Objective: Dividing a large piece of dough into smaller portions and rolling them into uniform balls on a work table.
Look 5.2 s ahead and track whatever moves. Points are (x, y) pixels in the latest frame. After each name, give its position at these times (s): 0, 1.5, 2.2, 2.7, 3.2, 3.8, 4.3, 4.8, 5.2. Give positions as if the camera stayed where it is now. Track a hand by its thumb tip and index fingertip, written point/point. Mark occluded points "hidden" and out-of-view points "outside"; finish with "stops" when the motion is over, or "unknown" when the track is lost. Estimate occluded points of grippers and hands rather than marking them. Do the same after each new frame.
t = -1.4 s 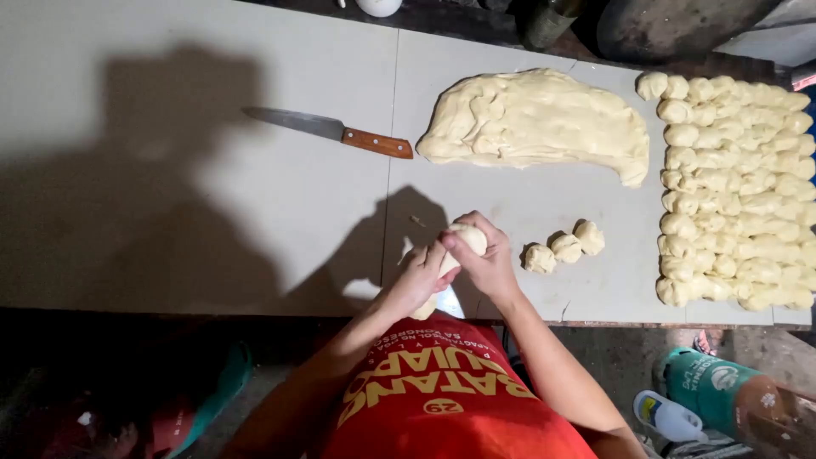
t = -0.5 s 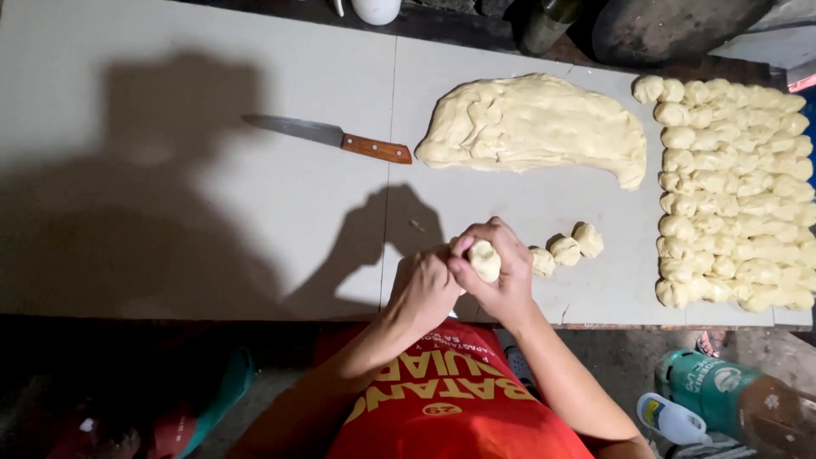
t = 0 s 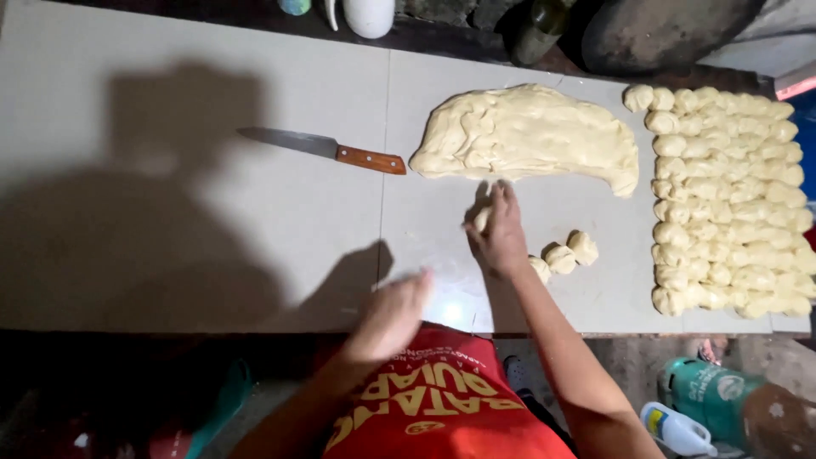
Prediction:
dough ball: (483, 219) (491, 211) (491, 211) (552, 199) (618, 185) (687, 101) (663, 115) stops
dough ball: hidden (472, 240) (499, 255) (567, 235) (630, 216) (668, 124) (687, 129) (673, 135) (663, 140)
dough ball: (583, 247) (583, 247) (583, 247) (583, 247) (583, 247) (583, 247) (583, 247) (583, 247) (617, 224)
dough ball: (560, 259) (560, 259) (560, 259) (560, 259) (560, 259) (560, 259) (560, 259) (560, 259) (577, 257)
left hand: (430, 291)/(428, 284) (461, 302)/(456, 309) (367, 250)/(340, 238) (452, 254)/(459, 230) (514, 216)/(524, 208) (635, 97)/(641, 71) (641, 106)/(639, 93) (654, 127)/(653, 107) (581, 298)/(584, 236)
right hand: (468, 224)/(496, 185) (447, 240)/(458, 227) (491, 261)/(509, 245) (468, 255)/(477, 205) (648, 192)/(634, 174) (687, 95)/(691, 97) (709, 118)/(718, 122) (666, 139)/(671, 137) (607, 252)/(599, 241)

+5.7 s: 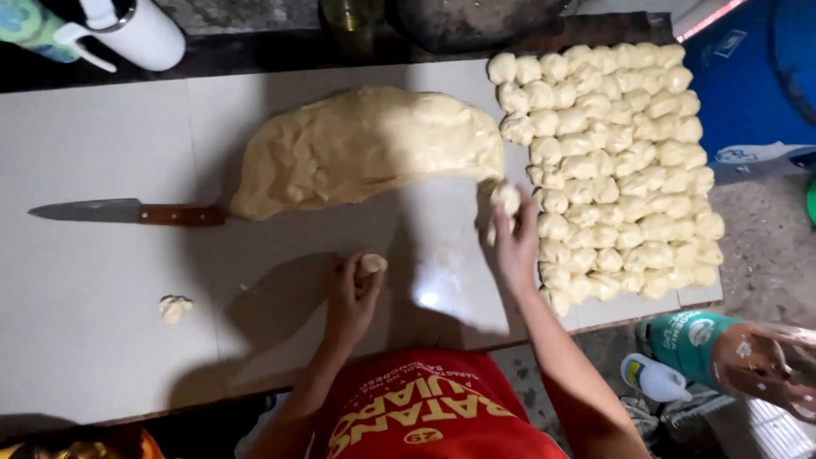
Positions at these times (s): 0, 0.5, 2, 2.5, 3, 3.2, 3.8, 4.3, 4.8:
wooden-handled knife: (131, 212) (131, 212) (131, 212) (146, 214) (224, 295) (279, 319) stops
large dough slab: (366, 145) (366, 145) (366, 145) (366, 145) (366, 145) (366, 145) (365, 148) (263, 200) (238, 162)
dough ball: (506, 198) (526, 147) hidden hidden hidden hidden hidden hidden hidden
dough ball: (497, 229) (531, 173) hidden hidden hidden hidden hidden hidden hidden
dough ball: (371, 265) (494, 207) hidden hidden hidden hidden hidden hidden hidden
small dough scrap: (175, 307) (175, 307) (353, 266) (369, 268) stops
left hand: (381, 267)/(367, 252) (501, 214)/(493, 192) (319, 271)/(318, 254) (142, 218)/(129, 179) (86, 271)/outside (179, 174)/(141, 150) (329, 143)/(318, 142) (30, 203)/(37, 153) (153, 219)/(100, 184)
right hand: (498, 205)/(520, 186) (546, 215)/(544, 203) (467, 122)/(470, 112) (278, 192)/(274, 191) (231, 309)/(225, 291) (258, 320)/(271, 261) (369, 126)/(398, 97) (399, 154)/(422, 110) (358, 220)/(359, 192)

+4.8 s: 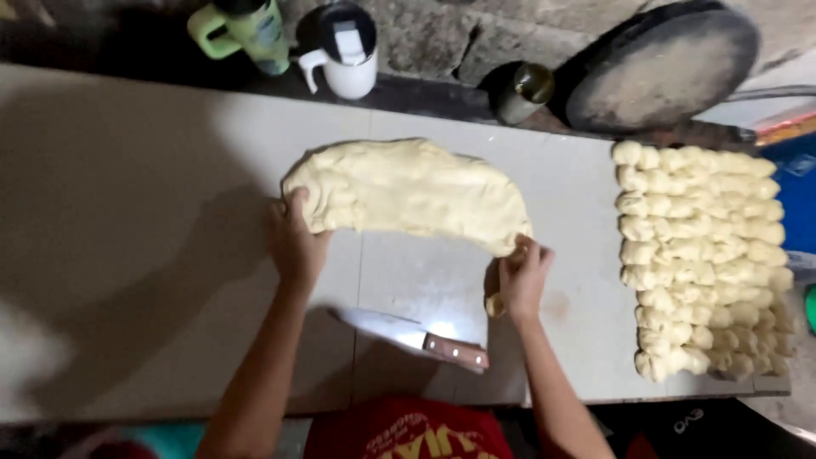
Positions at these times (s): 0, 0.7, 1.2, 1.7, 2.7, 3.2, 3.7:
wooden-handled knife: (414, 338) (449, 323) (309, 226) (517, 230) (609, 282) (465, 227) (524, 245)
long dough strip: hidden hidden hidden hidden (444, 237) (421, 240) (431, 248)
left hand: (328, 229)/(304, 193) (243, 227)/(237, 210) (355, 249)/(337, 247) (485, 256)/(478, 250) (525, 315)/(519, 295) (420, 254)/(418, 251) (413, 274)/(412, 270)
right hand: (509, 262)/(519, 238) (489, 359)/(483, 351) (340, 243)/(313, 222) (546, 248)/(524, 232) (641, 312)/(628, 282) (500, 246)/(476, 228) (559, 266)/(541, 247)

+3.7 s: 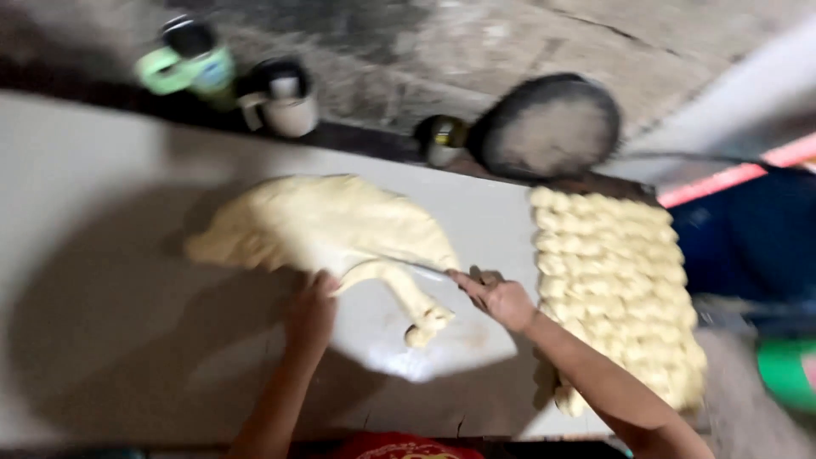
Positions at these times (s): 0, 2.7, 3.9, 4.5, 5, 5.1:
wooden-handled knife: (440, 273) (457, 352) (253, 242) (345, 247) (394, 247) (323, 239)
long dough strip: (351, 270) (372, 263) (318, 277) (328, 266) stops
left hand: (332, 295)/(330, 289) (331, 287)/(350, 257) (244, 283)/(222, 276) (252, 274)/(218, 266) (260, 256)/(221, 245) (260, 269)/(231, 259)
right hand: (469, 292)/(453, 274) (459, 391)/(455, 386) (266, 256)/(236, 246) (363, 265)/(336, 249) (411, 268)/(390, 250) (342, 268)/(316, 249)

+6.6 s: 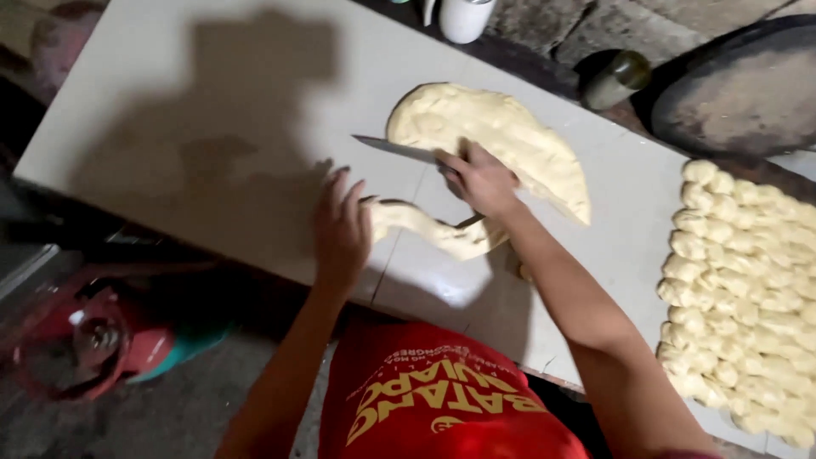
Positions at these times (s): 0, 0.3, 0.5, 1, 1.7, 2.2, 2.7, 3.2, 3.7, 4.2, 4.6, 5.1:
long dough strip: (446, 237) (432, 232) (424, 256) (438, 262) (440, 256) (461, 278) (466, 273) (456, 251) (450, 258) (426, 261) (430, 229) (446, 264)
left hand: (369, 206)/(367, 184) (370, 260)/(362, 229) (382, 243)/(349, 204) (351, 264)/(354, 228) (406, 243)/(416, 207) (462, 293)/(468, 272) (518, 284)/(537, 269) (511, 266)/(511, 221) (371, 201)/(353, 165) (314, 245)/(298, 206) (350, 196)/(338, 153) (373, 212)/(367, 170)
right hand: (445, 171)/(437, 154) (425, 183)/(437, 150) (409, 280)/(434, 224) (448, 291)/(484, 264) (570, 303)/(591, 281) (544, 311)/(586, 289) (600, 321)/(626, 321) (598, 249)/(642, 233) (544, 297)/(585, 280) (406, 274)/(427, 230) (428, 213)/(461, 181) (532, 222)/(568, 198)

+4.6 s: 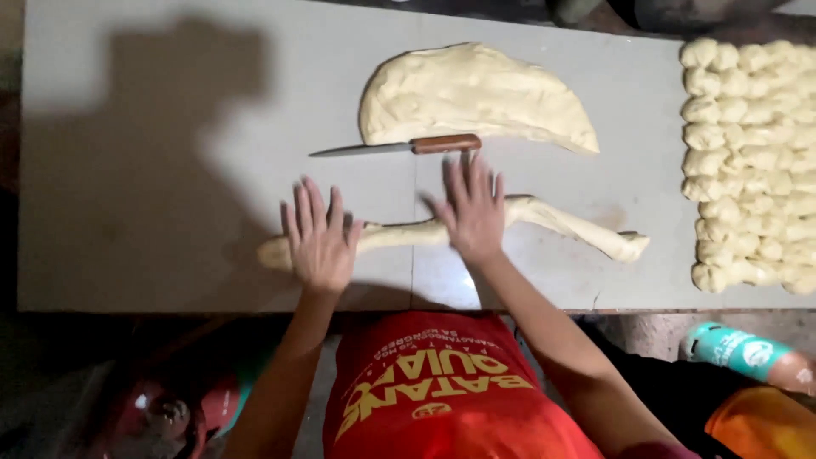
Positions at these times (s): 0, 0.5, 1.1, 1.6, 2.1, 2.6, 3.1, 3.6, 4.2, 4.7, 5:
wooden-handled knife: (400, 147) (400, 147) (400, 147) (400, 147) (400, 147) (409, 156) (285, 173) (275, 174) stops
long dough strip: (446, 229) (474, 259) (505, 258) (495, 251) (523, 248) (499, 242) (470, 257) (501, 239) (493, 214) (502, 222) (521, 221)
left hand: (356, 225)/(328, 188) (385, 235)/(364, 197) (408, 218)/(406, 190) (563, 272)/(567, 248) (390, 218)/(344, 195) (432, 234)/(421, 219) (406, 279)/(365, 261) (385, 251)/(377, 240) (575, 219)/(578, 183) (641, 249)/(634, 232) (622, 249)/(637, 201)
right hand: (438, 213)/(460, 169) (545, 184)/(574, 148) (654, 184)/(683, 154) (658, 294)/(686, 252) (689, 236)/(715, 195) (473, 172)/(465, 145) (328, 182)/(341, 175) (452, 252)/(449, 242) (654, 196)/(693, 161) (680, 253)/(686, 228) (678, 208)/(685, 184)

